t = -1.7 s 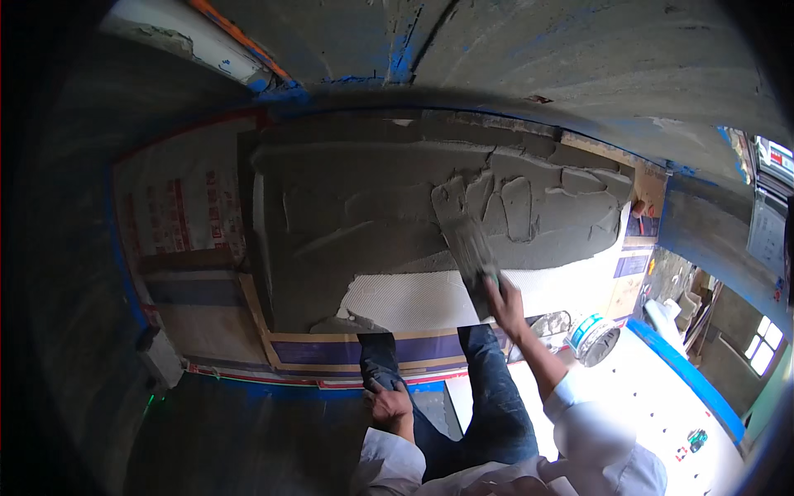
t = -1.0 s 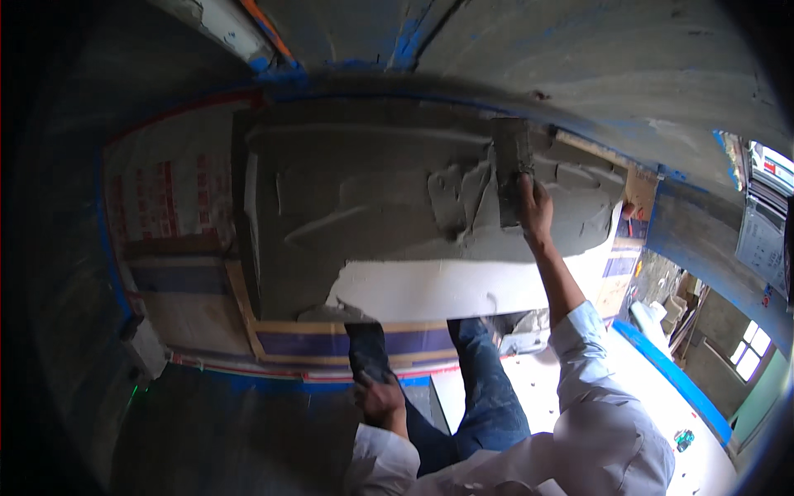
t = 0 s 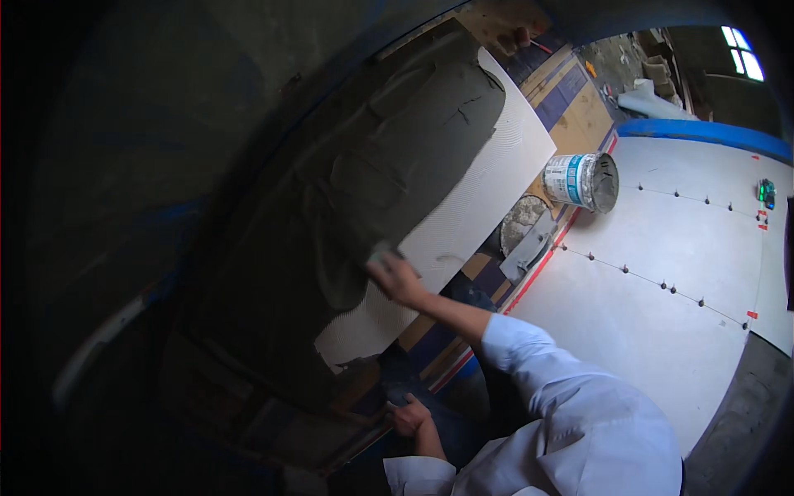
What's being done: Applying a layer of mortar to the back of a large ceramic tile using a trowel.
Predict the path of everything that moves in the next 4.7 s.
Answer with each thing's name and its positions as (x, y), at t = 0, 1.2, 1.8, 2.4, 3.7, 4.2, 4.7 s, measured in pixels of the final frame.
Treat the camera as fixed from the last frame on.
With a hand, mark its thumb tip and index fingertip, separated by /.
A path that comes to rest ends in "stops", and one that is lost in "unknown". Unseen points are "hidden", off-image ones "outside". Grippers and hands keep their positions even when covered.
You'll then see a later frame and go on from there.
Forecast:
green-handled steel trowel: (370, 248) (487, 84) (506, 146) (558, 184) (512, 82) (467, 67) (569, 143)
left hand: (407, 395)/(389, 404) (394, 385)/(385, 400) (389, 386)/(373, 400) (393, 383)/(376, 394) (424, 379)/(405, 391) stops
right hand: (371, 268)/(378, 263) (472, 94)/(477, 107) (502, 150)/(504, 165) (559, 177)/(545, 185) (515, 68)/(507, 80) (471, 50)/(468, 65) (570, 135)/(564, 146)

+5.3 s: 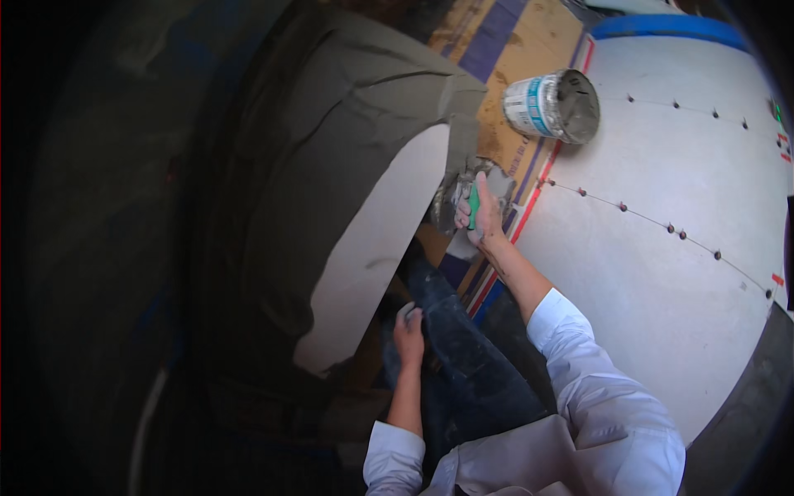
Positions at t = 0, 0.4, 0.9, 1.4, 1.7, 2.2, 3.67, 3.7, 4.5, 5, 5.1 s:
green-handled steel trowel: (473, 198) (403, 215) (421, 299) (432, 315) (436, 320) (442, 323) (466, 282) (472, 279) (393, 145) (312, 345) (332, 363)
white and blue bucket with crusted top: (457, 202) (457, 202) (457, 202) (457, 202) (457, 202) (473, 191) (513, 243) stops
large grey notched trowel: (494, 205) (494, 205) (494, 205) (494, 205) (494, 205) (507, 213) (544, 279) stops
left hand: (416, 310)/(413, 304) (395, 362)/(393, 358) (423, 339)/(419, 336) (433, 328)/(428, 331) (439, 332)/(435, 334) (443, 333)/(439, 337) (483, 309)/(470, 311) (489, 307)/(475, 308) (451, 388)/(446, 395) (458, 377)/(460, 390) (459, 382)/(459, 394)
right hand: (481, 174)/(466, 196) (413, 220)/(413, 239) (424, 313)/(427, 321) (493, 286)/(492, 281) (500, 213)/(501, 210) (498, 209)/(497, 214) (504, 314)/(502, 306) (498, 320)/(498, 309) (399, 137)/(417, 152) (311, 342)/(324, 326) (320, 369)/(329, 350)

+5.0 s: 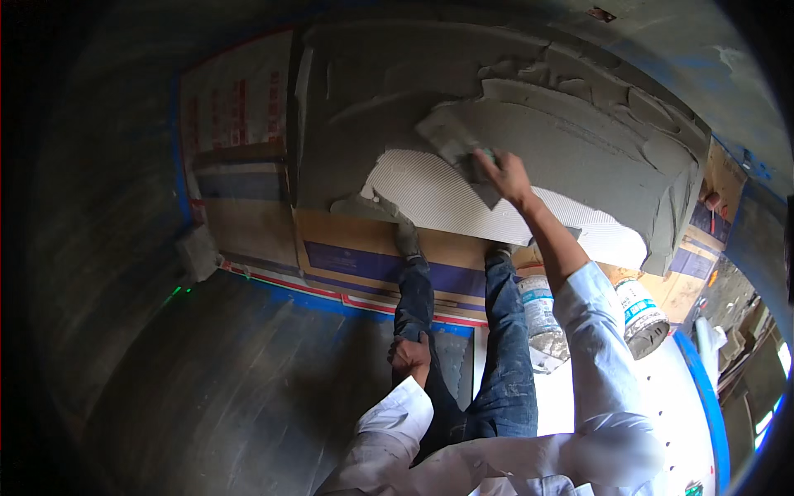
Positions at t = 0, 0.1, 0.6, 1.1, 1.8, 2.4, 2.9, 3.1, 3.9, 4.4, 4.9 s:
green-handled steel trowel: (460, 154) (438, 183) (405, 166) (417, 174) (463, 210) (464, 221) (459, 233) (396, 233) (493, 243) (455, 227) (343, 212)
left hand: (424, 331)/(400, 340) (417, 334)/(395, 342) (421, 339)/(402, 345) (402, 334)/(385, 341) (385, 335)/(369, 339) (388, 339)/(369, 339) (391, 337)/(373, 337) stops
right hand: (478, 154)/(487, 166) (432, 170)/(449, 175) (407, 163)/(425, 154) (418, 188)/(421, 187) (442, 212)/(447, 220) (443, 242)/(439, 253) (469, 253)/(453, 265) (409, 246)/(404, 249) (488, 268)/(483, 273) (448, 254)/(443, 253) (345, 232)/(353, 241)

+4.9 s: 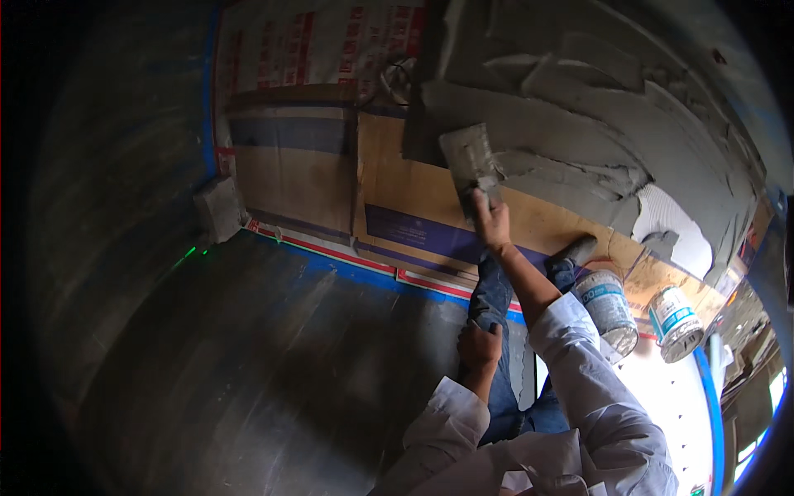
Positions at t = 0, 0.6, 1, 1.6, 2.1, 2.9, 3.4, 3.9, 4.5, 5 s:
green-handled steel trowel: (473, 170) (399, 179) (525, 180) (606, 197) (619, 196) (669, 263) (669, 260) (627, 251) (672, 257) (706, 259)
left hand: (498, 322)/(475, 322) (495, 317)/(473, 318) (488, 314)/(464, 315) (489, 314)/(462, 311) (489, 317)/(465, 320) (500, 313)/(475, 307) (503, 317)/(480, 311) (502, 318)/(479, 314) (507, 309)/(482, 306) (573, 317)/(559, 299)
right hand: (475, 194)/(476, 207) (400, 180)/(415, 198) (507, 201)/(519, 201) (600, 210)/(582, 215) (602, 200)/(600, 209) (663, 281)/(649, 280) (662, 275)/(648, 274) (617, 269)/(618, 274) (674, 266)/(657, 270) (701, 264)/(694, 270)

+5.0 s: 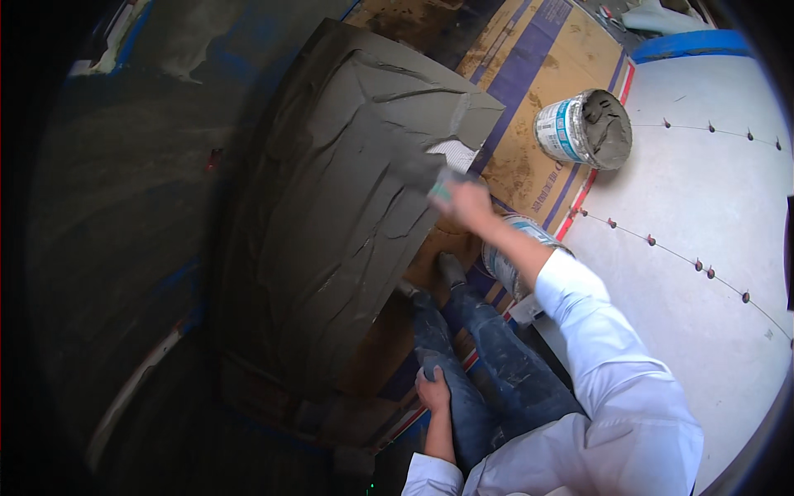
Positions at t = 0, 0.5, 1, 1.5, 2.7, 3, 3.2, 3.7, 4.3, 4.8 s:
green-handled steel trowel: (434, 177) (455, 167) (464, 178) (460, 202) (516, 150) (517, 139) (522, 136) (392, 237) (424, 309) (564, 269)
left hand: (438, 365)/(424, 366) (436, 351)/(418, 351) (424, 350)/(408, 348) (425, 357)/(409, 354) (427, 354)/(411, 352) (432, 353)/(416, 351) (429, 355)/(413, 353) (434, 357)/(419, 357) (436, 358)/(418, 357) (385, 352)/(379, 344)
right hand: (432, 197)/(450, 194) (459, 166)/(475, 172) (471, 165)/(476, 187) (476, 189)/(484, 210) (522, 157)/(509, 177) (520, 140)/(511, 157) (521, 139)/(514, 159) (408, 260)/(421, 261) (432, 329)/(447, 315) (564, 277)/(573, 283)

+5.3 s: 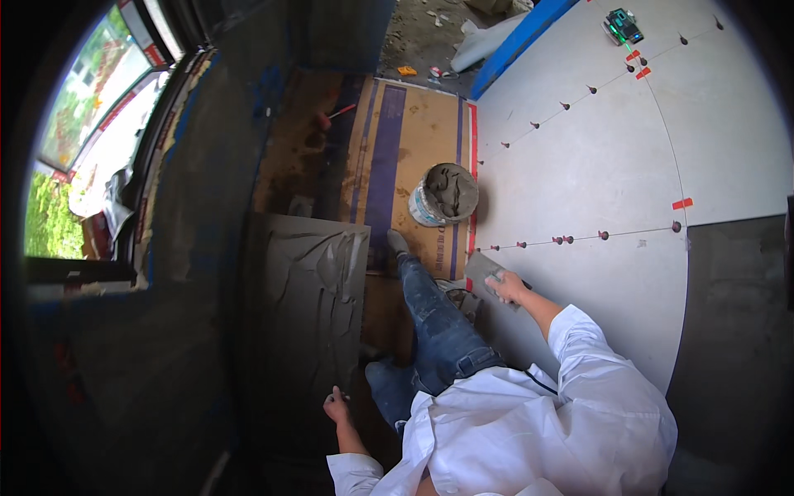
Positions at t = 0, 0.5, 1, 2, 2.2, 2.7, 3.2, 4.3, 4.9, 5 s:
green-handled steel trowel: (491, 275) (471, 184) (462, 168) (451, 226) (440, 218) (451, 186) (476, 187) (447, 196) (456, 193) (460, 194)
left hand: (338, 383)/(345, 393) (416, 343)/(395, 363) (430, 347)/(409, 364) (414, 293)/(408, 301) (414, 270)/(408, 278) (400, 281)/(396, 287) (420, 338)/(396, 358) (420, 344)/(390, 359) (420, 342)/(395, 360) (423, 341)/(398, 359)
right hand: (486, 278)/(497, 290) (480, 194)/(480, 194) (468, 176)/(471, 174) (451, 219)/(451, 221) (440, 212)/(439, 213) (452, 187)/(455, 184) (470, 194)/(475, 198) (446, 202)/(452, 201) (463, 199)/(472, 199) (468, 198)/(476, 197)

